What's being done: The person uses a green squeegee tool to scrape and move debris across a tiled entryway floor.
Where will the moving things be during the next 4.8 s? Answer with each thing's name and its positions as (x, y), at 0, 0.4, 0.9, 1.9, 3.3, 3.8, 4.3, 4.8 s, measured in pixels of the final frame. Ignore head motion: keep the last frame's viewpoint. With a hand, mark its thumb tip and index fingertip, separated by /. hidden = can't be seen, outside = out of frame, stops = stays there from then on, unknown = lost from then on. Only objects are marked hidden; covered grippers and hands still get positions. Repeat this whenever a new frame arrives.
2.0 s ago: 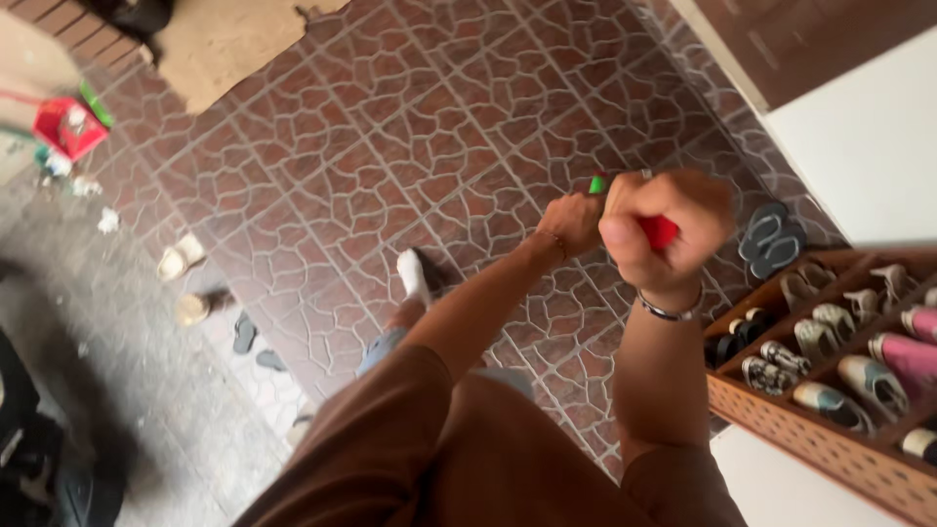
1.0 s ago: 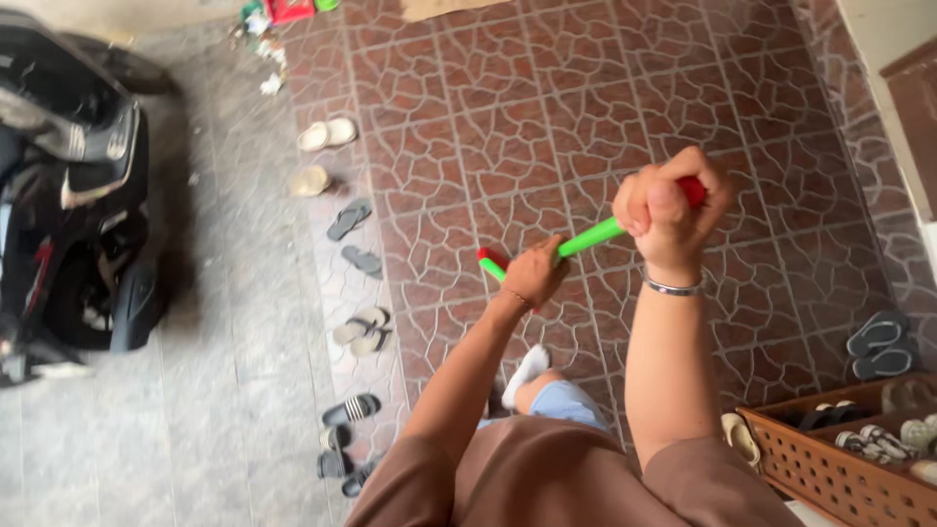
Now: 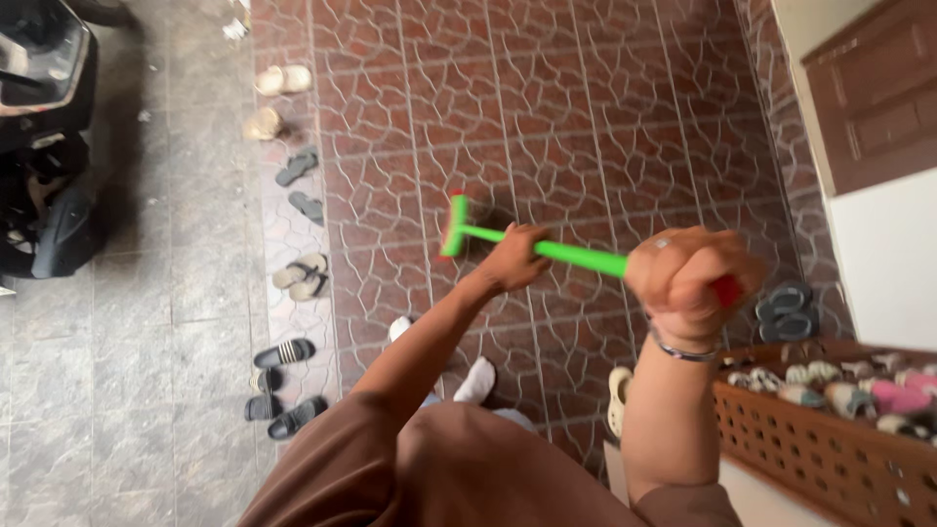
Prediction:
green broom with red bristles and red end cap: (545, 249) (561, 304) (324, 326) (468, 321) (347, 338) (302, 363) (242, 363) (381, 344)
left hand: (548, 262)/(547, 247) (569, 314)/(569, 294) (350, 316)/(355, 309) (488, 316)/(488, 295) (414, 308)/(416, 292) (345, 341)/(344, 326) (280, 349)/(280, 335) (420, 327)/(423, 303)
right hand: (691, 291)/(680, 300) (675, 315)/(677, 334) (382, 334)/(395, 359) (474, 321)/(473, 331) (197, 393)/(271, 378) (241, 416)/(290, 415) (237, 429)/(260, 422) (280, 466)/(339, 455)

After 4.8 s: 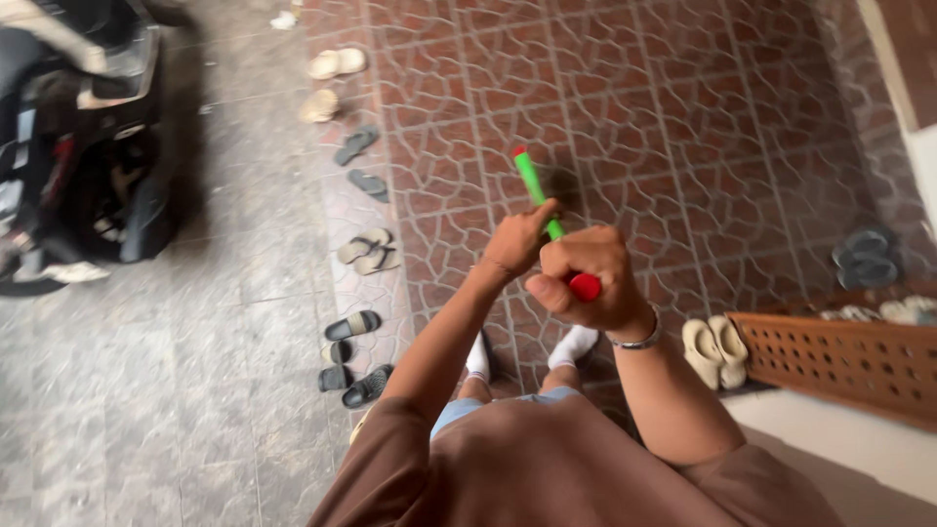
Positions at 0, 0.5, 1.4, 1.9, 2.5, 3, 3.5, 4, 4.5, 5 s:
green broom with red bristles and red end cap: (550, 222) (762, 221) (695, 158) outside outside outside outside outside outside outside
left hand: (553, 234)/(557, 209) (733, 252)/(738, 233) (660, 181)/(652, 174) (927, 66)/(929, 46) outside outside outside outside outside outside
right hand: (535, 280)/(568, 285) outside (867, 125)/(844, 157) outside outside outside outside outside outside outside

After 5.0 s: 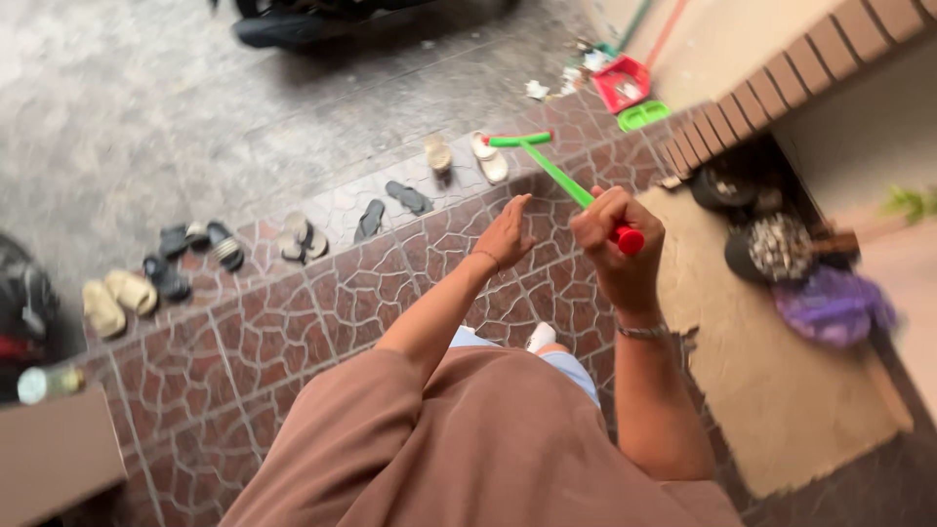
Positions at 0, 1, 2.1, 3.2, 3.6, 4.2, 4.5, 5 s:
green broom with red bristles and red end cap: (568, 184) (514, 487) (495, 312) (455, 523) outside (358, 480) (328, 324) (294, 227)
left hand: (533, 240)/(526, 195) (502, 459)/(482, 459) (496, 289)/(478, 281) (451, 473)/(431, 479) outside (376, 453)/(361, 450) (354, 319)/(343, 312) (322, 240)/(320, 226)
right hand: (583, 216)/(601, 231) (531, 420)/(533, 406) (530, 330)/(546, 303) outside outside (342, 501)/(368, 468) (287, 317)/(327, 290) (281, 312)/(305, 283)

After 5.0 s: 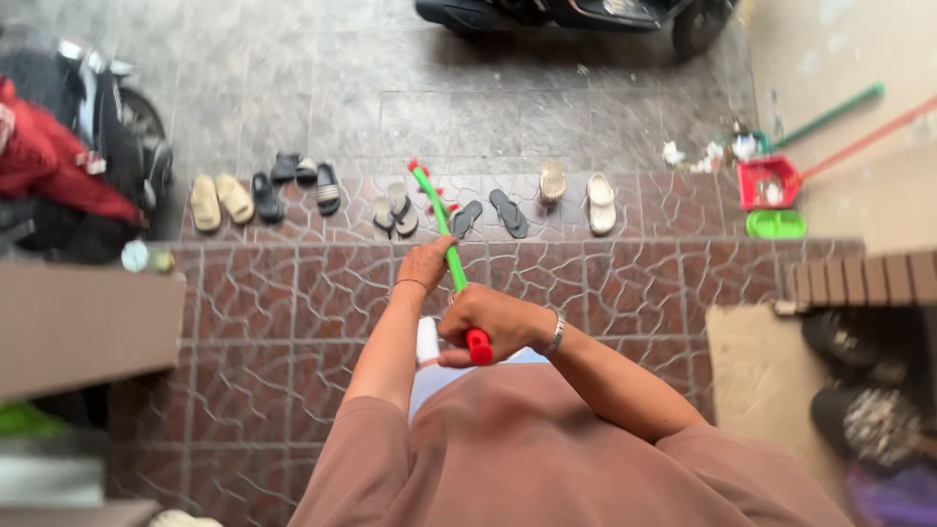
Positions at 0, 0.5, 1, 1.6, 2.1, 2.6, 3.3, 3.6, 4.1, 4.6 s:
green broom with red bristles and red end cap: (451, 252) (507, 246) (540, 330) (671, 414) outside (907, 478) (922, 369) outside outside outside
left hand: (451, 256)/(454, 242) (524, 265)/(513, 252) (540, 333)/(547, 315) (632, 391)/(642, 378) outside (815, 466)/(835, 468) (849, 364)/(860, 365) outside outside outside
right hand: (446, 361)/(475, 341) (536, 187)/(544, 209) (565, 357)/(579, 378) outside outside outside outside outside outside outside

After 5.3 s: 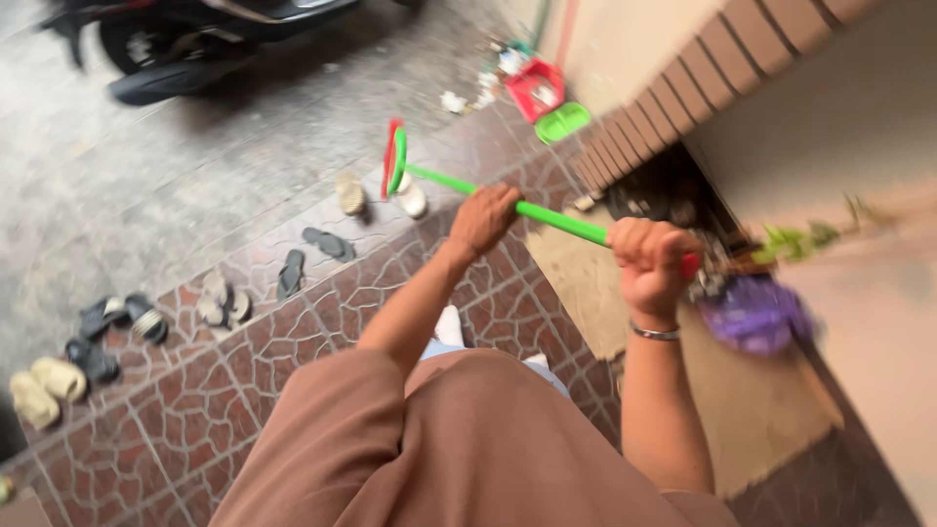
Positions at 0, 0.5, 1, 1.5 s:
green broom with red bristles and red end cap: (521, 208) (267, 328) (212, 369) (114, 271)
left hand: (518, 213)/(515, 202) (303, 317)/(291, 310) (265, 355)/(238, 349) (190, 257)/(173, 253)
right hand: (678, 244)/(653, 266) (300, 211)/(331, 243) (131, 327)/(195, 325) (39, 347)/(73, 314)

